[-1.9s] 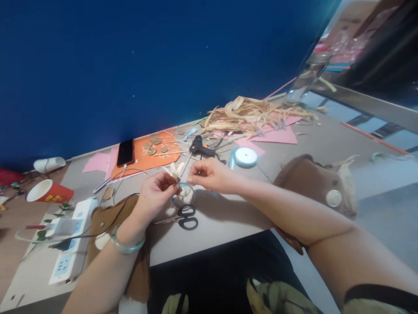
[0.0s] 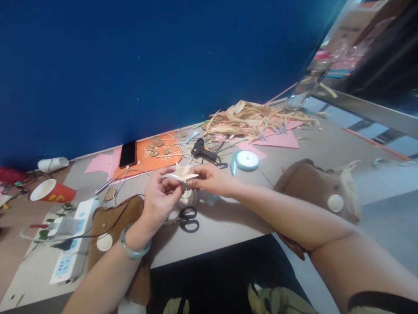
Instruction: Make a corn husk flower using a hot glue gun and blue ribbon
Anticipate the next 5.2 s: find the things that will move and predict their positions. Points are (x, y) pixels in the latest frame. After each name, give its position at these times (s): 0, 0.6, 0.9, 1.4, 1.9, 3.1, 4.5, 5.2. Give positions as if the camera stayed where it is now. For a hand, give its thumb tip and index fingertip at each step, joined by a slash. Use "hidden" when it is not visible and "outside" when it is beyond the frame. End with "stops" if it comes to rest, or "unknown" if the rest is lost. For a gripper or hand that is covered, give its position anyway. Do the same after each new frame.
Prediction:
corn husk flower: (182, 176) (182, 176) (182, 174) (186, 179) (179, 173) (173, 177) (175, 172) (172, 173)
light blue ribbon: (185, 186) (210, 200) (210, 199) (188, 193) (185, 186) (195, 185) (184, 185) (184, 185)
left hand: (186, 187)/(173, 171) (186, 187)/(173, 174) (187, 187)/(177, 177) (186, 191)/(187, 198) (185, 181)/(181, 185) (187, 179)/(181, 183) (182, 179)/(178, 182) (182, 180)/(176, 182)
right hand: (186, 185)/(190, 186) (184, 183)/(187, 184) (184, 183)/(189, 184) (188, 195)/(189, 195) (185, 184)/(189, 184) (186, 185)/(186, 189) (184, 184)/(188, 186) (186, 181)/(190, 183)

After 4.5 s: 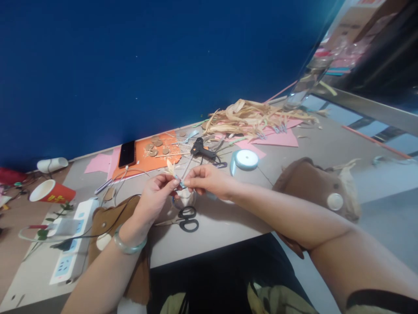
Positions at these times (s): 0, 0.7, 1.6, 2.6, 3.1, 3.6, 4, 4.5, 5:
corn husk flower: (174, 172) (171, 173) (163, 168) (156, 165) stops
black hot glue gun: (202, 150) (202, 150) (199, 149) (203, 124) (220, 115) (188, 162) (188, 165) stops
light blue ribbon: (183, 185) (184, 184) (201, 182) (197, 180) (196, 180) (198, 180) (195, 181) stops
left hand: (181, 179)/(177, 182) (181, 179)/(175, 182) (175, 176)/(169, 178) (168, 171)/(162, 174) (167, 170)/(162, 174) (165, 169)/(160, 172) (164, 168)/(160, 172) (165, 169)/(163, 174) (165, 170)/(164, 177)
right hand: (183, 184)/(187, 186) (185, 180)/(189, 182) (203, 157)/(206, 150) (211, 135)/(208, 133) (213, 136)/(213, 134) (197, 176)/(195, 172) (198, 176)/(202, 178) stops

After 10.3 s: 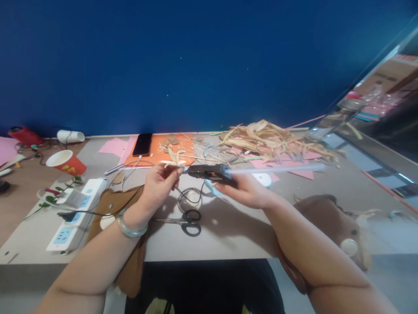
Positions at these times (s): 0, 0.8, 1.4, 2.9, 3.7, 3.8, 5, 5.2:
corn husk flower: (175, 160) (171, 156) (184, 162) (197, 175) (200, 176) (203, 177) (208, 175) (208, 175)
black hot glue gun: (210, 173) (225, 158) (233, 143) (232, 154) stops
light blue ribbon: (211, 188) (206, 182) (211, 186) (199, 187) (198, 188) (199, 189) (206, 194) (207, 194)
left hand: (185, 168)/(180, 176) (181, 165)/(177, 169) (186, 172)/(183, 172) (201, 185)/(193, 185) (203, 188)/(195, 187) (204, 190)/(197, 189) (200, 193)/(202, 187) (202, 195)/(202, 188)
right hand: (215, 186)/(213, 185) (225, 170)/(219, 167) (235, 152)/(238, 143) (199, 187)/(201, 190) (198, 189)/(200, 187) (199, 188)/(201, 185) (204, 183)/(206, 184) (205, 185)/(207, 185)

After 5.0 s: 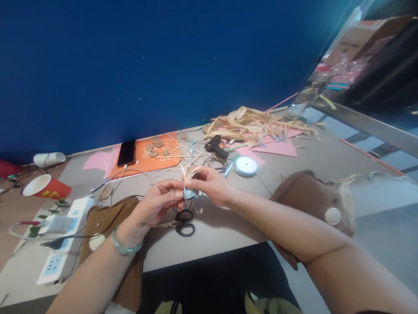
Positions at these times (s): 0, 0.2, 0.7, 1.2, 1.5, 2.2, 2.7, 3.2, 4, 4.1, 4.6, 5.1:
corn husk flower: (188, 174) (188, 174) (190, 173) (194, 164) (193, 166) (185, 179) (153, 159) (150, 159) (134, 157) (134, 157) (143, 161) (145, 162)
black-handled scissors: (178, 224) (178, 224) (178, 224) (178, 224) (178, 224) (178, 224) (173, 224) (176, 225) (193, 183) (195, 182) (191, 182) (188, 183)
light blue ribbon: (189, 193) (189, 193) (189, 191) (193, 184) (194, 185) (190, 197) (195, 178) (194, 180) (176, 166) stops
left hand: (183, 193)/(186, 187) (185, 195)/(186, 188) (184, 192)/(185, 187) (182, 190)/(186, 193) (180, 184)/(181, 191) (187, 193)/(184, 195) (160, 171)/(157, 172) (158, 169)/(154, 169) (145, 161)/(140, 163) (145, 161)/(140, 162) (156, 167)/(152, 167) (159, 170)/(154, 169)
right hand: (183, 184)/(188, 183) (183, 186)/(189, 184) (184, 181)/(188, 182) (189, 171)/(192, 171) (188, 174)/(190, 173) (181, 187)/(184, 186) (181, 226)/(189, 221) (186, 222)/(188, 214) (207, 195)/(210, 183) (204, 197)/(210, 183) (197, 195)/(204, 186) (195, 196)/(203, 185)

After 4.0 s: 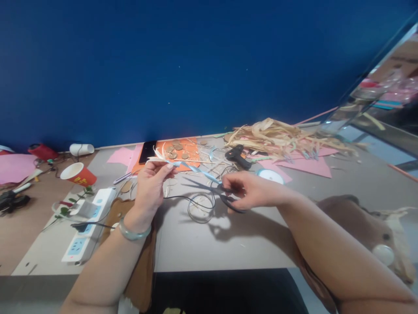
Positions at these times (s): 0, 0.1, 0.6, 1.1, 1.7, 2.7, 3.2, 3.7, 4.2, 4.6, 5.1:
corn husk flower: (162, 157) (162, 157) (170, 162) (172, 163) (172, 164) (170, 163) (171, 163) (170, 165) (170, 166) stops
left hand: (172, 163)/(166, 163) (172, 163)/(166, 163) (182, 170)/(177, 169) (184, 173)/(179, 171) (184, 174)/(180, 172) (182, 173)/(177, 172) (184, 175)/(179, 172) (184, 175)/(180, 173) (186, 175)/(181, 174) (187, 178)/(182, 177) (186, 179)/(184, 181)
right hand: (230, 205)/(234, 194) (227, 206)/(234, 193) (220, 203)/(227, 196) (217, 204)/(227, 194) stops

